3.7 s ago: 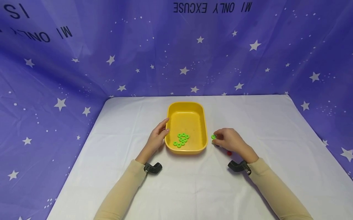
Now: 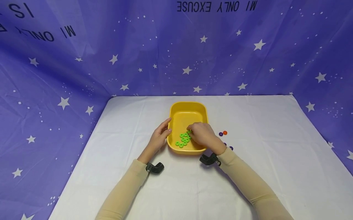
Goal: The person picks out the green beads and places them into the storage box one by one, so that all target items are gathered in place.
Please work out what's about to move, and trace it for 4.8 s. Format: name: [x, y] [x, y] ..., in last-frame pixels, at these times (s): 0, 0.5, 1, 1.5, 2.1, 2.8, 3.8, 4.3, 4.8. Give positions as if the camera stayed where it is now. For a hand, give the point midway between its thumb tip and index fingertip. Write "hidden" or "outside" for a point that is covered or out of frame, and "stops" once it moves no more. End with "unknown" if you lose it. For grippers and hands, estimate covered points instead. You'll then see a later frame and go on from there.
green ring bead: [215, 138] [215, 138] [215, 138] [215, 138] [215, 138] [215, 138] [215, 138] [215, 138] [215, 129]
right hand: [188, 132] [189, 133] [189, 133] [191, 126] [215, 126] [217, 137] [214, 139] [215, 139] [215, 130]

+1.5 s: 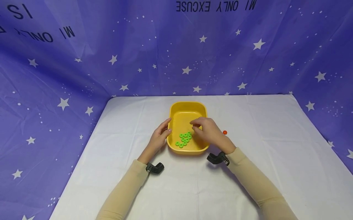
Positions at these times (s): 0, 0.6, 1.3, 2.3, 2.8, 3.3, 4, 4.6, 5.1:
green ring bead: [215, 137] [215, 137] [215, 137] [215, 138] [215, 138] [215, 129] [196, 122] [187, 129] [188, 132]
right hand: [191, 126] [215, 126] [217, 137] [214, 139] [215, 139] [215, 130] [195, 123] [186, 129] [187, 132]

